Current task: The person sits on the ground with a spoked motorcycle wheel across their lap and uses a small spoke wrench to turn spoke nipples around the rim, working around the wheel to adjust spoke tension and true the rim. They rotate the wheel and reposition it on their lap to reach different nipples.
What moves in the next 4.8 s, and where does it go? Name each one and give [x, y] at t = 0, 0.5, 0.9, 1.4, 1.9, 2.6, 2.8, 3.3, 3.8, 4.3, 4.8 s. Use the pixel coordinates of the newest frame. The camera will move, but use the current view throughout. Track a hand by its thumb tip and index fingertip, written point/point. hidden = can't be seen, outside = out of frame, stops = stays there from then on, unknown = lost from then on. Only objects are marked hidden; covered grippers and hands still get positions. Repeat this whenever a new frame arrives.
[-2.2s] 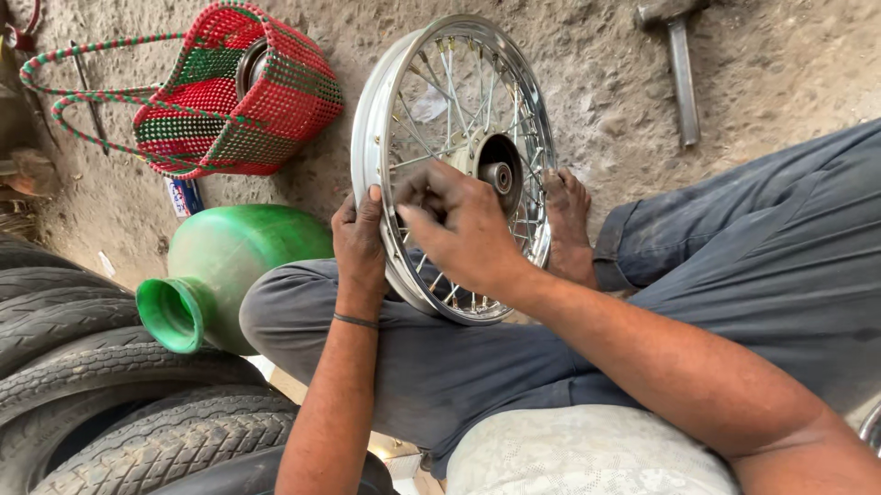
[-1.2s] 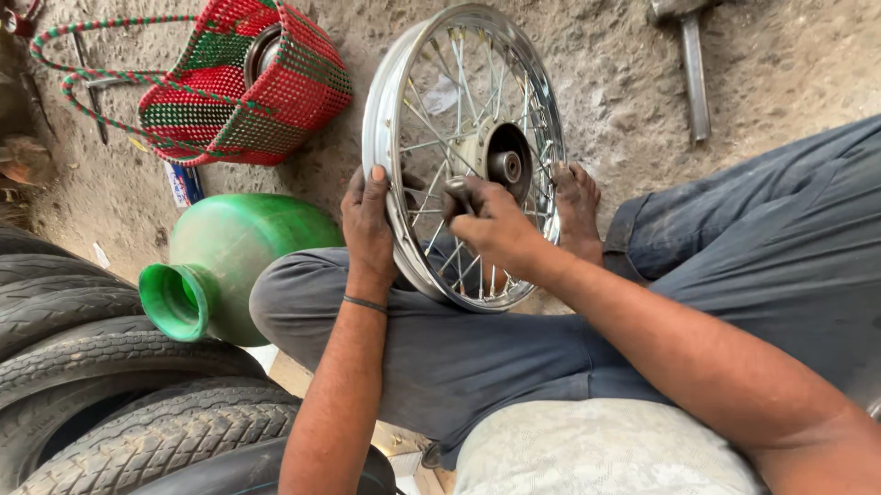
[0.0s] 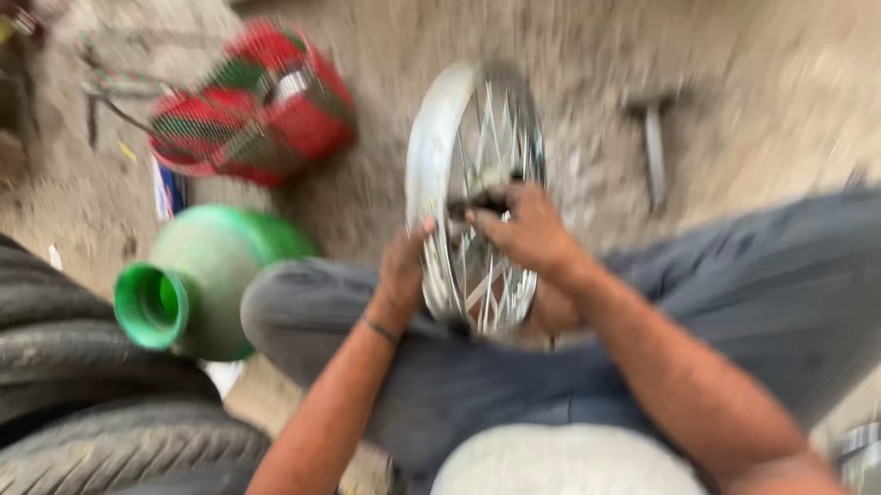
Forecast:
chrome spoked motorcycle wheel: [478, 193] [495, 201] [495, 208] [492, 199] [501, 202] [495, 199] [503, 203] [498, 204] stops
small metal spoke wrench: [465, 214] [493, 244] [496, 228] [500, 207] [500, 221] [501, 242] [515, 232] [517, 221] [519, 212] [509, 225] [499, 240]
left hand: [437, 220]/[457, 228] [463, 204]/[489, 208] [472, 198]/[495, 204] [466, 187]/[499, 190] [487, 183]/[510, 186] [471, 190]/[494, 194] [482, 190]/[503, 205] [483, 187]/[507, 197] [477, 189]/[502, 204] [470, 193]/[494, 200] [465, 198]/[492, 204]
right hand: [476, 208]/[474, 202] [502, 269]/[501, 260] [497, 143]/[503, 164] [508, 215]/[525, 242] [522, 129]/[521, 150] [496, 263]/[514, 269] [519, 236]/[538, 259] [524, 135]/[526, 134] [535, 215]/[540, 235] [505, 125]/[506, 138] [497, 234]/[522, 258]

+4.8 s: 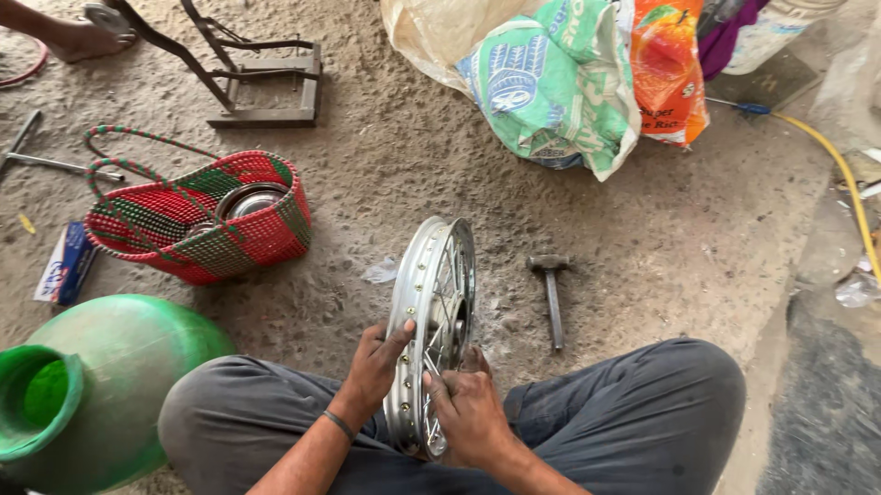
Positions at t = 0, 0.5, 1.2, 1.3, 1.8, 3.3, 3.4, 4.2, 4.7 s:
chrome spoked motorcycle wheel: [432, 330] [436, 334] [436, 334] [433, 333] [428, 329] [419, 315] [420, 317] stops
small metal spoke wrench: [431, 366] [448, 351] [454, 333] [450, 334] [428, 341] [420, 328] [410, 331] [412, 355] [424, 324]
left hand: [410, 324]/[429, 333] [423, 317]/[436, 338] [418, 327]/[434, 329] [414, 325]/[432, 330] [398, 323]/[420, 333] [373, 316]/[394, 327] [375, 317]/[398, 326] [392, 309]/[404, 315] [392, 309]/[409, 319]
right hand: [432, 360]/[449, 385] [444, 361]/[467, 383] [464, 335]/[461, 324] [450, 362]/[450, 369] [435, 353]/[427, 342] [428, 321]/[415, 325] [433, 322]/[424, 328] [413, 352]/[434, 366] [431, 332]/[419, 324]

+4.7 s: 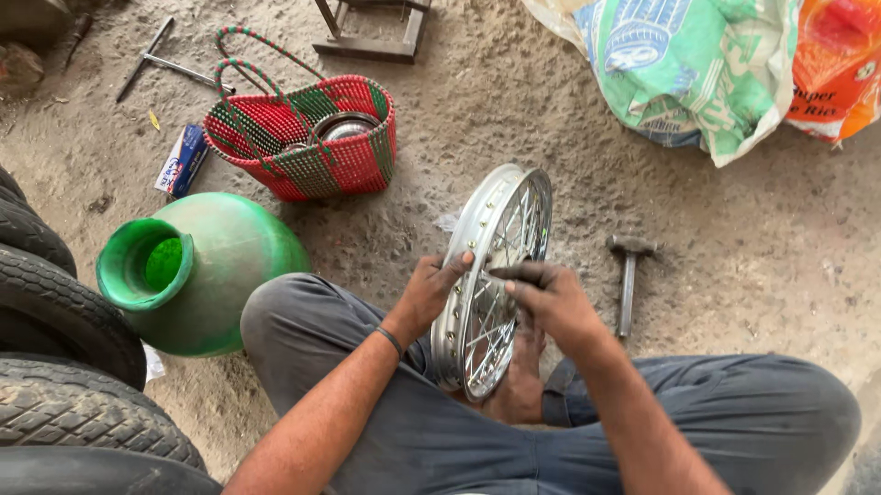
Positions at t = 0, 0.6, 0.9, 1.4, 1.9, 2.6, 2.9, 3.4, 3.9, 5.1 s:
chrome spoked motorcycle wheel: [496, 278] [488, 270] [499, 275] [518, 281] [514, 277] [522, 282] [523, 283] [523, 280] [516, 282] [503, 271]
small metal spoke wrench: [496, 279] [458, 301] [493, 297] [517, 314] [504, 331] [558, 264] [539, 317] [527, 326] [549, 261] [496, 298]
left hand: [466, 258]/[479, 273] [427, 264]/[439, 283] [460, 294]/[459, 290] [496, 287]/[499, 285] [494, 279]/[495, 278] [513, 289]/[513, 283] [509, 287]/[508, 283] [510, 285]/[510, 279] [505, 280]/[502, 277] [470, 278]/[469, 273]
right hand: [502, 288]/[491, 279] [474, 307]/[476, 301] [497, 294]/[502, 284] [523, 311]/[523, 310] [501, 313]/[497, 307] [566, 265]/[570, 265] [543, 318]/[552, 318] [522, 314]/[520, 307] [552, 262]/[560, 261] [497, 308]/[501, 302]

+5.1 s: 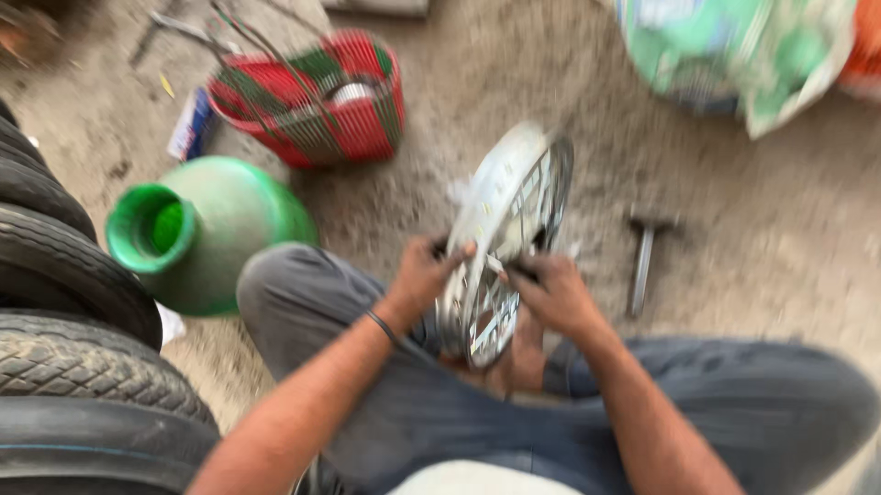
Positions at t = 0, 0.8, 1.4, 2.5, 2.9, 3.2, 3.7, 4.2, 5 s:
chrome spoked motorcycle wheel: [507, 241] [473, 239] [512, 243] [503, 241] [478, 244] [481, 241] [484, 240] [487, 239] [508, 249]
small metal spoke wrench: [497, 268] [460, 277] [516, 260] [507, 252] [466, 297] [457, 287] [430, 303] [437, 296] [503, 277]
left hand: [471, 247]/[472, 242] [393, 219]/[404, 244] [474, 255]/[478, 251] [464, 239]/[463, 225] [412, 232]/[418, 249] [416, 233]/[425, 252] [418, 233]/[426, 247] [423, 235]/[432, 257] [479, 280]/[491, 264]
right hand: [497, 278]/[503, 273] [465, 290]/[474, 289] [503, 255]/[509, 243] [499, 257]/[504, 249] [482, 303]/[474, 286] [467, 290]/[461, 268] [438, 290]/[441, 270] [442, 282]/[451, 271] [504, 279]/[506, 268]

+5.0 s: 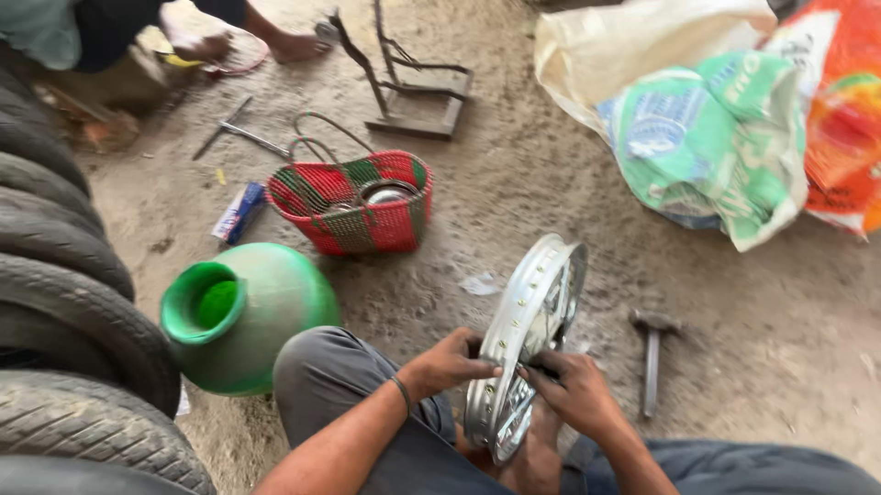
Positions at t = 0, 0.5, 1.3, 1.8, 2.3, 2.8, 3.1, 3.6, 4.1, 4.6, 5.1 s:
small metal spoke wrench: [523, 371] [529, 386] [532, 372] [534, 363] [521, 400] [520, 385] [518, 377] [540, 374] [519, 376] [522, 373] [525, 370]
right hand: [525, 373]/[526, 363] [531, 387]/[534, 383] [522, 392]/[522, 382] [540, 367]/[542, 363] [522, 398]/[530, 389] [522, 392]/[523, 375] [517, 385]/[522, 377] [526, 378]/[531, 370] [522, 377]/[529, 376] [528, 381]/[532, 374] [526, 371]/[527, 365]

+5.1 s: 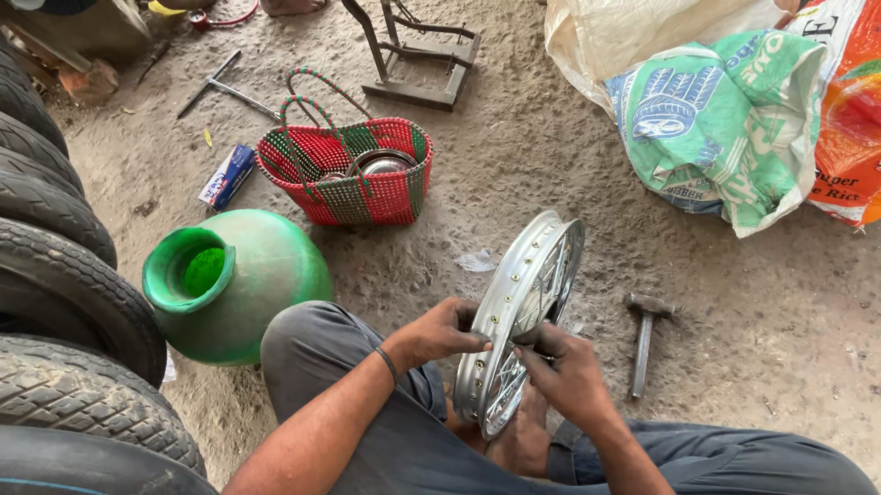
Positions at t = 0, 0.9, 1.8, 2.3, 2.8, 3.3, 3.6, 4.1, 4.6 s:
chrome spoked motorcycle wheel: [520, 320] [523, 322] [519, 316] [521, 319] [518, 311] [521, 318] [537, 330] [491, 310] [502, 312]
small metal spoke wrench: [518, 349] hidden hidden [523, 346] [488, 372] [516, 346] [552, 357] [523, 337] [456, 280]
left hand: [491, 348]/[503, 330] [492, 351]/[502, 333] [488, 347]/[498, 329] [493, 347]/[502, 328] [456, 326]/[467, 322] [454, 335]/[454, 351] [481, 338]/[482, 363] [424, 263]/[433, 283] [437, 266]/[445, 281]
right hand: [519, 350]/[520, 344] [523, 362]/[519, 347] [500, 371]/[502, 346] [538, 348]/[548, 348] [488, 388]/[498, 372] [520, 364]/[521, 352] [561, 376]/[555, 371] [521, 349]/[521, 344] [447, 293]/[449, 282]

